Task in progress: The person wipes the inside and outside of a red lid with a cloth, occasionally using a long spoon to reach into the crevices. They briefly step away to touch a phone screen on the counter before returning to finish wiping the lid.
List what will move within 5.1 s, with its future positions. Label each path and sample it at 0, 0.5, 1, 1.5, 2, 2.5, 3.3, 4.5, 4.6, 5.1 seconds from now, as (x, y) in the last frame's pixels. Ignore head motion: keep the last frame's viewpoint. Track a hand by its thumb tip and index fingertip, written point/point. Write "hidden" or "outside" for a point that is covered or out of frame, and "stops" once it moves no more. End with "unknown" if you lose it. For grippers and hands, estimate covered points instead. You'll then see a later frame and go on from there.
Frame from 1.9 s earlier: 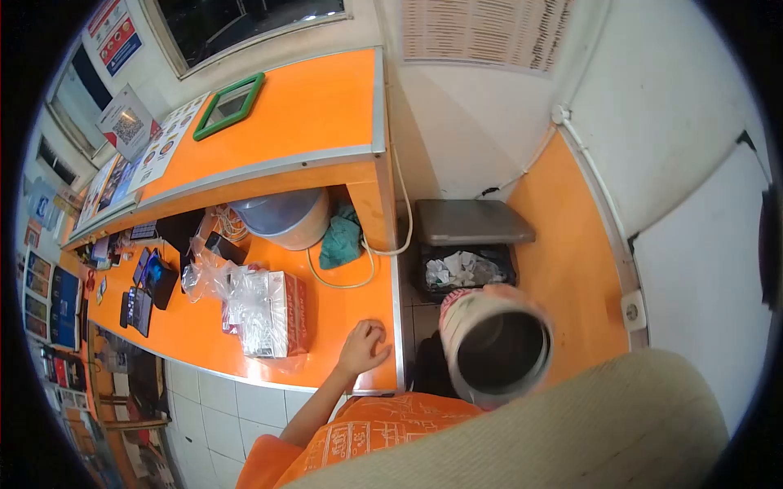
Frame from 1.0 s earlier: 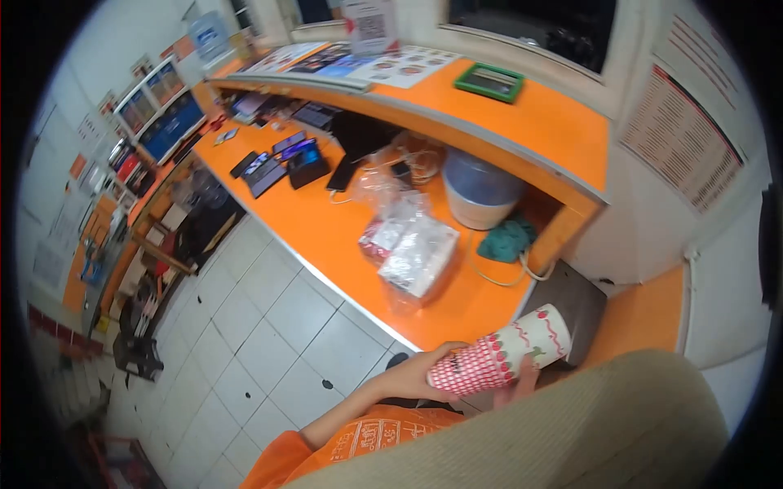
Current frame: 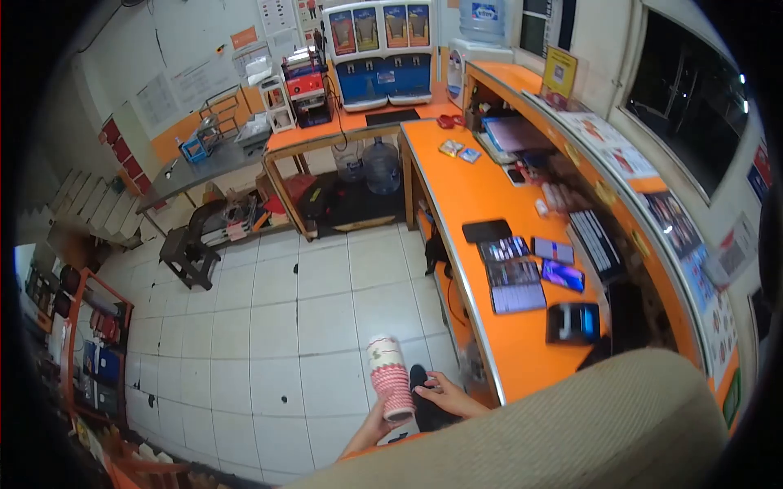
strawberry-patterned tumbler: (390, 377) (444, 172) (478, 160) hidden hidden hidden (481, 159) stops
red lid with loop handle: (449, 121) (449, 121) (449, 121) (449, 121) (449, 121) (449, 121) (449, 121) (454, 120) (453, 115) (448, 97)
white tissue: hidden hidden hidden hidden hidden (251, 127) (306, 138) (447, 129) (450, 125) (451, 87)
left hand: (390, 387)/(402, 391) (385, 256)/(362, 238) (341, 185)/(337, 186) (319, 127)/(321, 134) (248, 75)/(246, 76) (259, 125)/(255, 129) (300, 137)/(303, 138) (447, 128)/(459, 115) (446, 124)/(457, 110) (442, 105)/(451, 93)
right hand: (416, 387)/(427, 369) (432, 178)/(458, 165) (464, 156)/(489, 156) (361, 127)/(363, 126) (276, 98)/(275, 97) (287, 120)/(288, 121) (318, 119)/(314, 126) (445, 129)/(451, 128) (451, 126)/(457, 123) (452, 88)/(456, 84)

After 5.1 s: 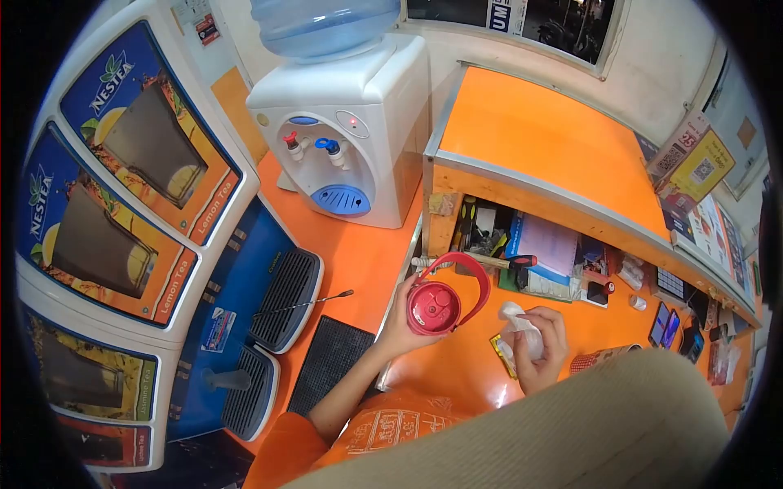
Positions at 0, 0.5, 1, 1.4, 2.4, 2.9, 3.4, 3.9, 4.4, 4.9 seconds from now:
red lid with loop handle: (438, 302) (448, 315) (442, 320) (457, 319) (425, 301) (430, 310) (438, 325) (450, 327) (451, 329) (445, 331)
white tissue: (521, 333) (440, 311) (444, 304) (457, 310) (480, 331) (486, 351) (458, 359) (415, 341) (428, 339) (476, 323)
left hand: (447, 332)/(415, 271) (448, 343)/(437, 277) (441, 336)/(420, 282) (450, 331)/(433, 291) (426, 314)/(390, 271) (436, 325)/(391, 274) (445, 346)/(394, 286) (440, 342)/(410, 291) (435, 348)/(424, 287) (435, 354)/(424, 285)
right hand: (519, 330)/(525, 315) (446, 323)/(442, 308) (453, 322)/(454, 306) (461, 324)/(464, 321) (485, 313)/(472, 305) (513, 326)/(495, 325) (466, 366)/(476, 350) (427, 366)/(419, 349) (435, 363)/(434, 355) (491, 330)/(484, 320)

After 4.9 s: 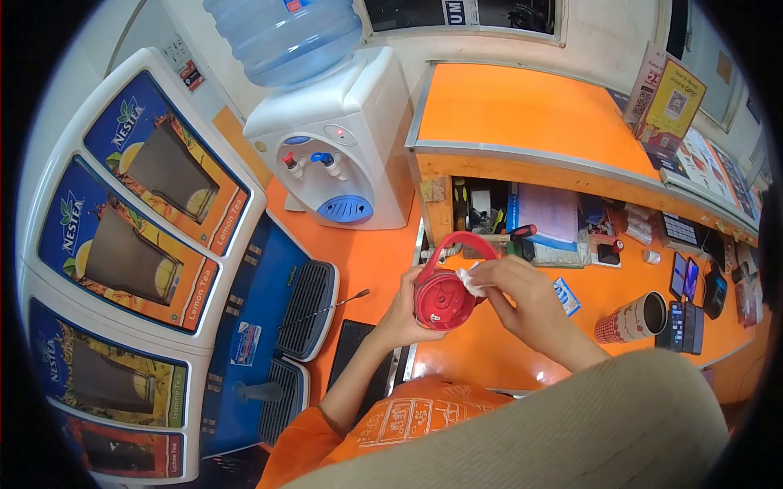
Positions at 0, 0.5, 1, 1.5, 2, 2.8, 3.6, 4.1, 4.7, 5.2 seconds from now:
red lid with loop handle: (447, 295) (447, 291) (428, 282) (433, 287) (437, 283) (440, 283) (432, 281) (436, 284) (440, 276) (451, 285)
white tissue: (473, 281) (430, 317) (480, 286) (476, 308) (435, 314) (460, 307) (486, 296) (443, 279) (441, 287) (440, 291)
left hand: (449, 329)/(426, 263) (449, 331)/(424, 266) (440, 317)/(403, 252) (446, 321)/(406, 262) (442, 314)/(412, 272) (455, 309)/(417, 269) (457, 309)/(403, 262) (464, 312)/(416, 264) (462, 306)/(420, 260) (448, 315)/(438, 272)
right hand: (490, 287)/(479, 276) (448, 329)/(439, 320) (486, 281)/(487, 274) (484, 308)/(481, 294) (453, 337)/(445, 318) (469, 307)/(464, 285) (475, 308)/(478, 289) (458, 297)/(450, 286) (453, 288)/(449, 270) (456, 301)/(459, 292)

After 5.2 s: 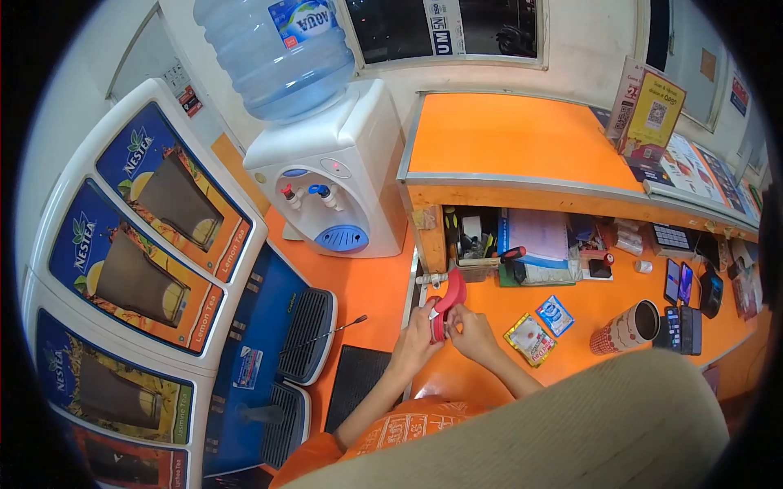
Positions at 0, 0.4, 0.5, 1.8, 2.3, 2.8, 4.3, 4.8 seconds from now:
red lid with loop handle: (444, 308) (443, 313) (436, 313) outside hidden hidden (414, 405) (395, 346)
white tissue: (434, 314) (444, 333) (454, 323) hidden hidden hidden (461, 342) (461, 342)
white tissue: hidden hidden hidden hidden hidden hidden (502, 305) (475, 303)
left hand: (443, 336)/(431, 296) (443, 340)/(428, 304) (442, 336)/(416, 301) outside unknown
right hand: (450, 323)/(453, 315) (448, 329)/(449, 323) (460, 324)/(456, 315) outside unknown

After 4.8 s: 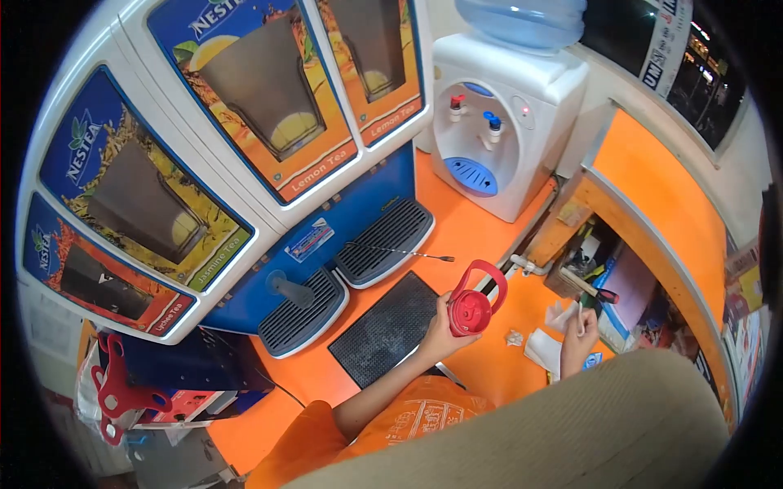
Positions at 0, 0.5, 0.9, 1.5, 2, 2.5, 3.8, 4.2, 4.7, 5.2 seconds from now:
red lid with loop handle: (471, 307) (493, 295) (493, 296) (485, 297) (481, 300) (472, 306) (485, 299) (484, 301) (482, 288) (488, 280)
white tissue: (562, 317) (510, 302) (501, 294) (497, 293) (492, 295) (490, 323) (501, 310) (494, 302) stops
long metal bar spoon: (401, 251) (401, 251) (401, 251) (401, 251) (401, 251) (398, 251) (557, 352) (542, 345) (537, 362) (543, 361)
left hand: (480, 333)/(455, 289) (502, 321)/(485, 276) (503, 321)/(482, 281) (499, 319)/(473, 287) (494, 326)/(469, 289) (487, 326)/(464, 292) (497, 326)/(476, 284) (497, 332)/(474, 288) (498, 314)/(474, 279) (495, 306)/(480, 272)
right hand: (573, 310)/(575, 323) (506, 309)/(512, 293) (502, 312)/(506, 289) (501, 309)/(503, 291) (499, 303)/(501, 297) (437, 250)/(437, 239) (518, 323)/(519, 308) (504, 317)/(504, 298) (504, 318)/(507, 299) (509, 315)/(511, 303)

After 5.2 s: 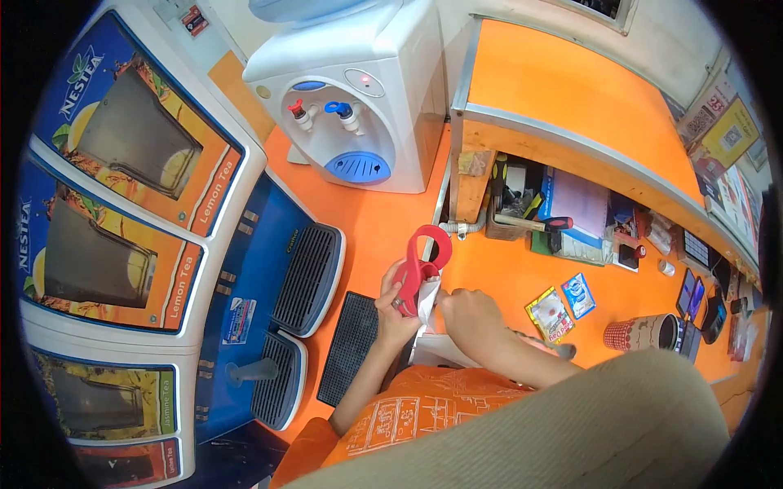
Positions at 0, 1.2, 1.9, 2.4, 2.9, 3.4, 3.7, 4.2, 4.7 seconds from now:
red lid with loop handle: (414, 279) (424, 283) (424, 285) (425, 283) (435, 273) (434, 280) (438, 276) (428, 275) (439, 275)
white tissue: (428, 301) (458, 289) (447, 305) (441, 310) (460, 306) (436, 313) (445, 309) (459, 301) (487, 306)
long metal bar spoon: (514, 333) (520, 325) (529, 334) (528, 336) (497, 355) (505, 305) (504, 320) (525, 309) (539, 309)
left hand: (437, 298)/(398, 279) (444, 306)/(404, 278) (444, 307)/(405, 283) (445, 304)/(407, 280) (434, 295)/(414, 271) (434, 296)/(414, 277) (440, 296)/(417, 275) (445, 300)/(409, 268) (457, 300)/(415, 267)
right hand: (452, 306)/(449, 292) (462, 303)/(461, 292) (470, 311)/(465, 301) (461, 314)/(458, 305) (440, 319)/(441, 313) (444, 309)/(444, 302) (445, 314)/(446, 306) (471, 287)/(465, 285) (501, 295)/(494, 291)

